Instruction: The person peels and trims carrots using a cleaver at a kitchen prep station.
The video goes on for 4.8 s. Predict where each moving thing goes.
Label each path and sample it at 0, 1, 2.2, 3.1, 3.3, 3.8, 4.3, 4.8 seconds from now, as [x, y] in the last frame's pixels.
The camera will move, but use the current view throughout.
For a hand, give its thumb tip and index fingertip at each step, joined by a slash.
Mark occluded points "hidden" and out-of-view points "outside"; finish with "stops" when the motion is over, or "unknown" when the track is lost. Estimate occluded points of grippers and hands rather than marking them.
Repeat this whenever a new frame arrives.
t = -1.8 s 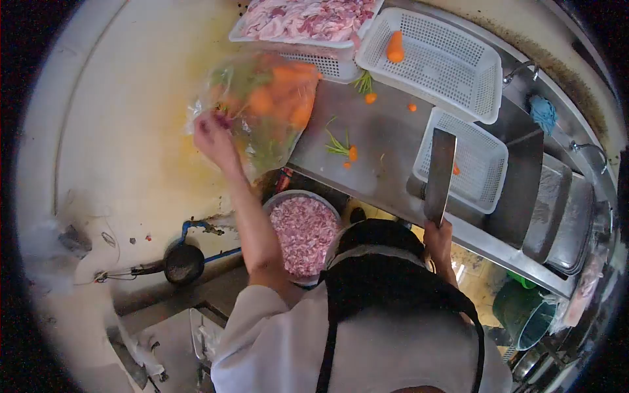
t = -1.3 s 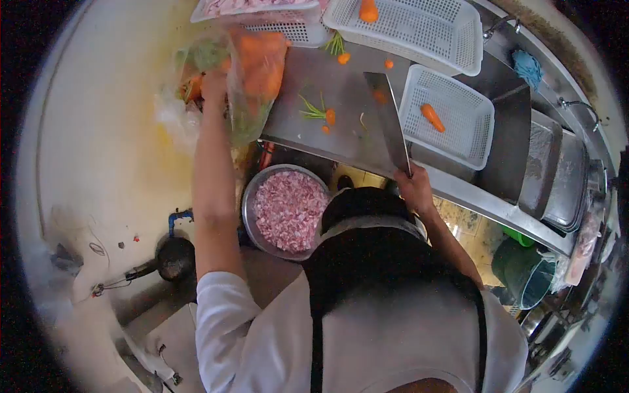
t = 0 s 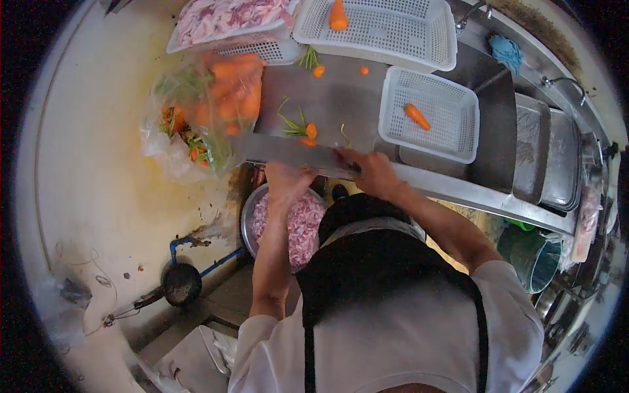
steel cleaver: [290, 154] [287, 174] [310, 148] [367, 117] [374, 122] [365, 133] [383, 113] [377, 136]
short carrot: [308, 143] [304, 143] [327, 130] [329, 29] [370, 45] stops
left hand: [313, 166]/[302, 148] [315, 159]/[307, 144] [329, 151]/[328, 130] [325, 24]/[329, 24] [304, 40]/[305, 35] [162, 104]/[166, 105] [321, 97]/[344, 99] [187, 118]/[190, 115]
right hand: [351, 171]/[340, 151] [359, 172]/[342, 146] [371, 168]/[365, 139] [384, 162]/[384, 160] [385, 169]/[384, 167] [385, 170]/[386, 166] [388, 170]/[405, 179] [385, 181]/[386, 181]

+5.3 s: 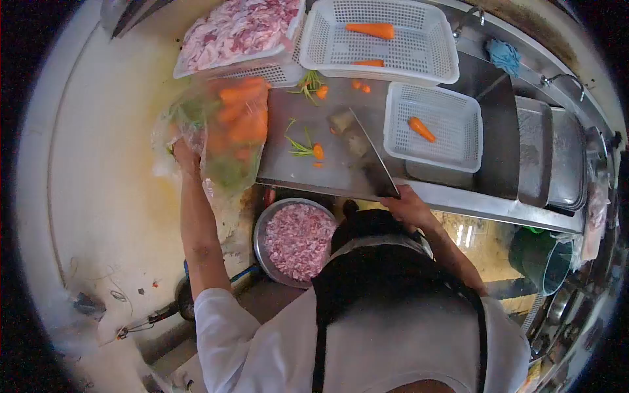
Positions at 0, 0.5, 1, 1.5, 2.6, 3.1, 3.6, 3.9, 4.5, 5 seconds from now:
steel cleaver: [364, 152] [372, 162] [299, 200] [296, 190] [328, 145] [324, 138] [371, 132] [399, 134] [391, 134] [391, 140]
tapered carrot: hidden [165, 158] [311, 165] [311, 166] [308, 172] [300, 168] [308, 116] [335, 40] [358, 32] [358, 32]
left hand: [199, 130]/[187, 130] [184, 151]/[165, 143] [319, 186]/[306, 171] [317, 184]/[303, 170] [318, 182]/[304, 160] [284, 176]/[282, 170] [289, 121]/[292, 114] [304, 70]/[299, 61] [212, 130]/[199, 131] [192, 142]/[189, 139]
right hand: [383, 202]/[385, 204] [397, 190]/[395, 174] [362, 196]/[352, 174] [354, 187]/[346, 168] [367, 169]/[362, 155] [352, 180]/[348, 165] [381, 182]/[381, 173] [400, 184]/[399, 183] [400, 185]/[402, 192] [399, 192]/[399, 191]

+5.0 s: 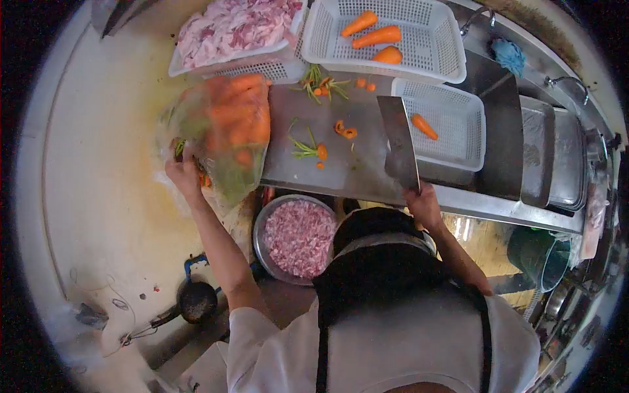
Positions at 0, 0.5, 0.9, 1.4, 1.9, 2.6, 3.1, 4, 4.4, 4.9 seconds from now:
steel cleaver: [398, 140] [385, 140] [399, 146] [400, 148] [397, 152] [304, 212] [300, 198] [300, 206] [320, 159] [324, 149]
thick carrot: hidden hidden hidden hidden [201, 194] [321, 177] [314, 172] [311, 174] [312, 176] [318, 179]
left hand: [190, 145]/[187, 142] [229, 148]/[234, 144] [238, 107]/[243, 102] [246, 98]/[235, 92] [177, 190]/[165, 173] [322, 197]/[307, 177] [311, 197]/[297, 177] [320, 197]/[315, 174] [321, 191]/[314, 166] [329, 193]/[321, 168]
right hand: [405, 195]/[405, 193] [397, 192]/[395, 185] [408, 196]/[406, 191] [409, 194]/[408, 190] [409, 194]/[410, 187] [373, 206]/[359, 182] [357, 191]/[349, 170] [366, 198]/[347, 174] [372, 175]/[361, 152] [372, 173]/[363, 158]

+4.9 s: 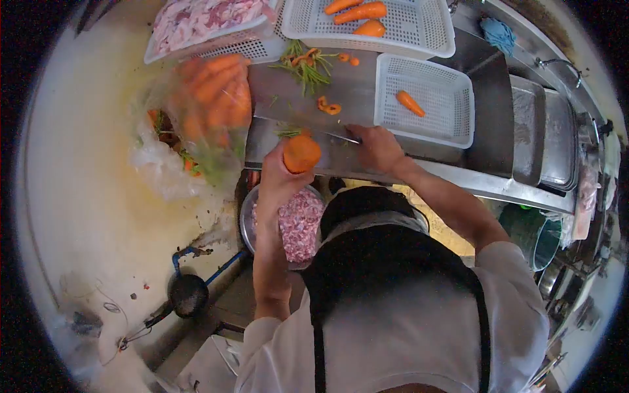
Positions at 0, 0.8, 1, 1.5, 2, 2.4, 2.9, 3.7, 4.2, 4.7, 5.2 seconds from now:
steel cleaver: [307, 126] [326, 127] [359, 107] [411, 116] [381, 113] [373, 113] [297, 175] [301, 148] [312, 128] [318, 106] [328, 136]
thick carrot: [301, 154] [267, 152] [287, 106] [328, 3] stops
long carrot: hidden hidden hidden hidden [171, 162] [183, 184] [314, 146] [289, 163] [294, 165] [281, 147] [271, 150]
left hand: [313, 171]/[304, 145] [261, 168]/[259, 157] [279, 117]/[278, 107] [158, 146]/[157, 141] [166, 156]/[153, 144] [128, 204]/[148, 156] [326, 159]/[316, 146] [303, 175]/[293, 160] [309, 176]/[300, 157] [265, 166]/[261, 160] [255, 174]/[248, 163]
right hand: [358, 149]/[349, 134] [367, 161]/[364, 152] [377, 161]/[379, 155] [408, 168]/[408, 174] [394, 164]/[396, 167] [391, 165]/[387, 155] [367, 181]/[356, 159] [356, 164]/[342, 143] [361, 153]/[351, 138] [353, 152]/[351, 139] [369, 169]/[367, 163]

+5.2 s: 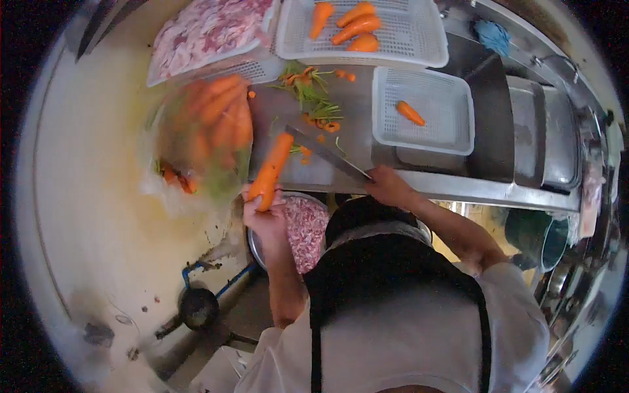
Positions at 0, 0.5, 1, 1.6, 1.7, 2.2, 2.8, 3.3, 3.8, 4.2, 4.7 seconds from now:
steel cleaver: [327, 154] [371, 110] [399, 129] [367, 136] [370, 138] [370, 134] [287, 215] [278, 198] [297, 136] [312, 125] [339, 112]
long carrot: [271, 172] [299, 43] [332, 26] stops
large carrot: hidden hidden hidden [187, 193] [175, 196] [154, 238] [306, 173] [291, 169] [262, 173] [282, 172] [285, 148]
left hand: [257, 195]/[251, 184] [287, 66]/[282, 53] [186, 176]/[179, 170] [198, 198]/[187, 181] [190, 194]/[175, 183] [127, 242]/[125, 219] [316, 202]/[300, 182] [300, 197]/[287, 181] [272, 186]/[254, 167] [260, 194]/[259, 182] [264, 171]/[261, 156]
right hand: [368, 185]/[367, 178] [384, 164]/[387, 167] [410, 178]/[410, 185] [392, 182]/[391, 178] [396, 183]/[397, 182] [394, 182]/[393, 179] [366, 206]/[342, 179] [343, 192]/[330, 171] [348, 160]/[342, 150] [339, 169]/[338, 156] [365, 166]/[364, 155]

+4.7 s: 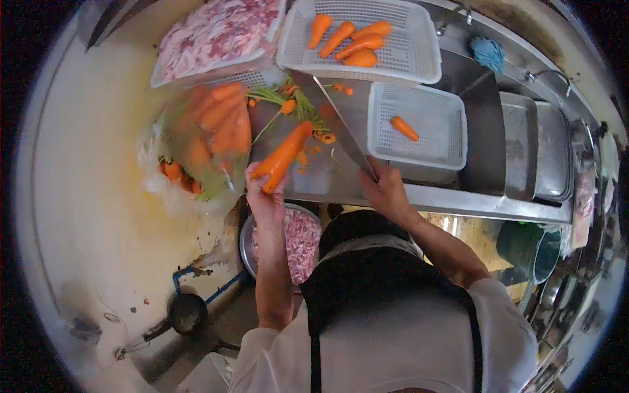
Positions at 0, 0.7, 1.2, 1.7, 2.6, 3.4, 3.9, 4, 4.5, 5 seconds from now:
steel cleaver: [336, 123] [319, 161] [364, 138] [356, 169] [286, 205] [301, 170] [279, 178] [270, 205] [285, 163] [306, 150]
large carrot: [282, 157] [273, 150] [352, 40] stops
slender carrot: hidden hidden hidden hidden [290, 176] [261, 198] [257, 192] [264, 182] [270, 192] [285, 188]
left hand: [261, 177]/[259, 163] [263, 171]/[248, 156] [204, 131]/[192, 126] [184, 173]/[169, 167] [306, 194]/[296, 180] [281, 204]/[268, 193] [270, 189]/[253, 185] [269, 179]/[255, 181] [274, 189]/[265, 186] [265, 194]/[274, 192]
right hand: [360, 175]/[359, 166] [335, 191]/[336, 189] [374, 188]/[377, 193] [370, 211]/[373, 215] [350, 208]/[334, 182] [348, 188]/[338, 173] [337, 197]/[325, 176] [333, 206]/[320, 183] [340, 179]/[330, 159] [336, 193]/[334, 183]

